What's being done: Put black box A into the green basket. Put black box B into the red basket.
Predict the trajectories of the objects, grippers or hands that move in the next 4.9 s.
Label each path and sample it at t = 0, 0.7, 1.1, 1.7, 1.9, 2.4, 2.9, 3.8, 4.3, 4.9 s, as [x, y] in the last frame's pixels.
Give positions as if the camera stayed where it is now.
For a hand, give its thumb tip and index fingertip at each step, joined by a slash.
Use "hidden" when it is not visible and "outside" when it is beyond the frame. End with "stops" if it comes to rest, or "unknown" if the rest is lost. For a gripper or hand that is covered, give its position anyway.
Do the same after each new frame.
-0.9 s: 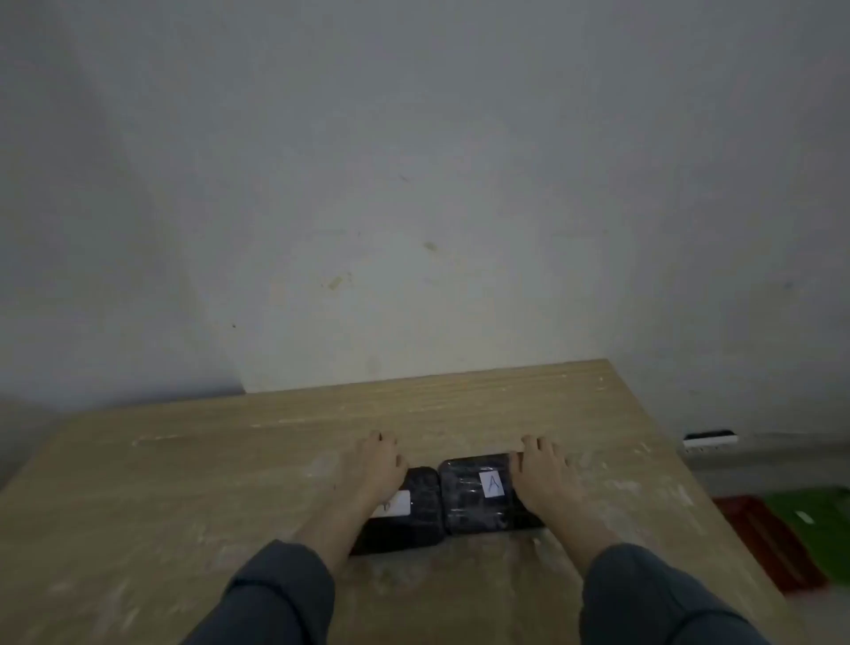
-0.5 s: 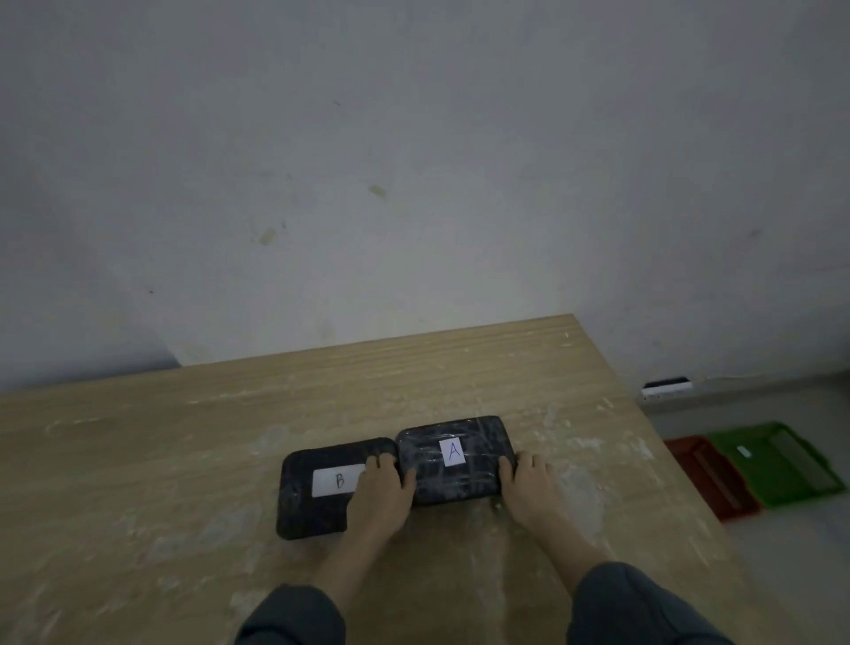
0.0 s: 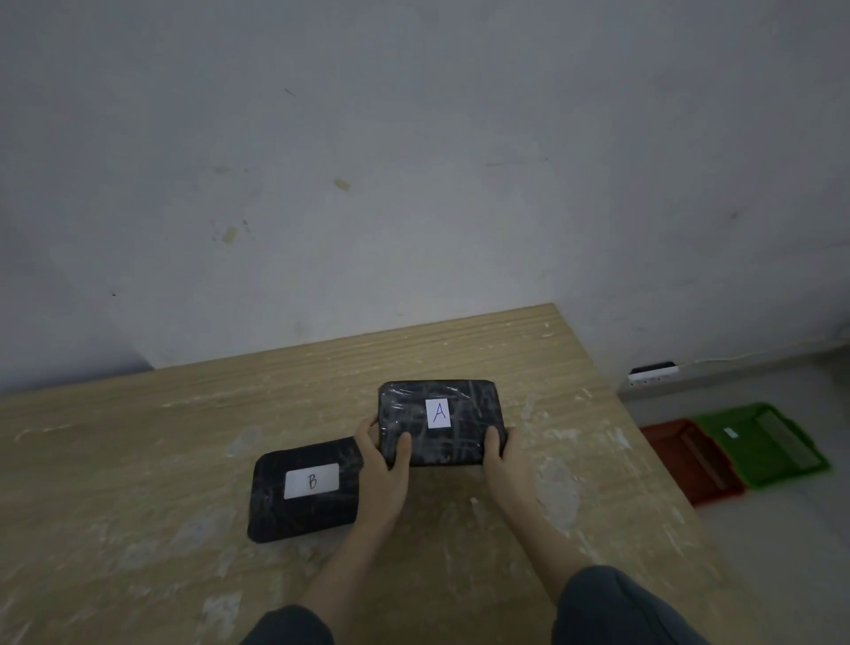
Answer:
black box labeled A: [440, 422] [652, 434] outside outside outside outside [762, 455] stops
left hand: [409, 434]/[378, 410] [622, 438]/[592, 435] [847, 438]/[804, 436] outside outside outside/[832, 396] [765, 464]/[745, 464] [842, 354]/[817, 351] outside outside/[847, 533]
right hand: [487, 428]/[485, 444] [711, 451]/[710, 475] outside outside outside outside [781, 453]/[781, 459] outside outside outside/[817, 393]

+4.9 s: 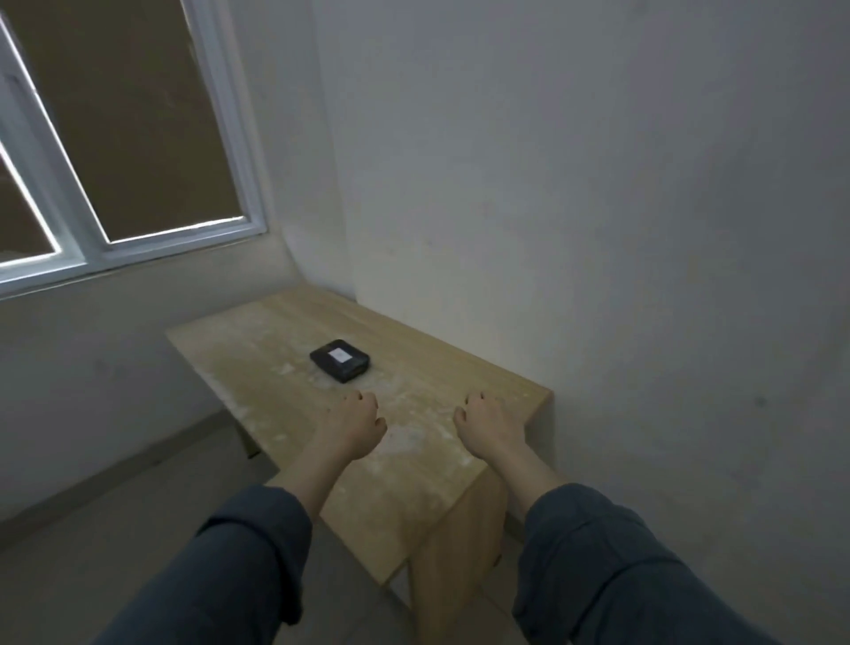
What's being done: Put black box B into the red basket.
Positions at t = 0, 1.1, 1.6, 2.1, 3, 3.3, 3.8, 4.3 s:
black box labeled B: [340, 359] [340, 359] [343, 362] [364, 338] [538, 498] [648, 568] outside outside
left hand: [383, 413]/[371, 404] [314, 342]/[313, 346] [330, 352]/[327, 358] [350, 330]/[348, 336] [511, 469]/[508, 480] [613, 534]/[600, 543] [728, 615]/[709, 620] outside
right hand: [460, 404]/[469, 404] [365, 361]/[372, 373] [345, 363]/[362, 381] [370, 343]/[376, 351] [558, 518]/[568, 555] [686, 604]/[694, 642] outside outside

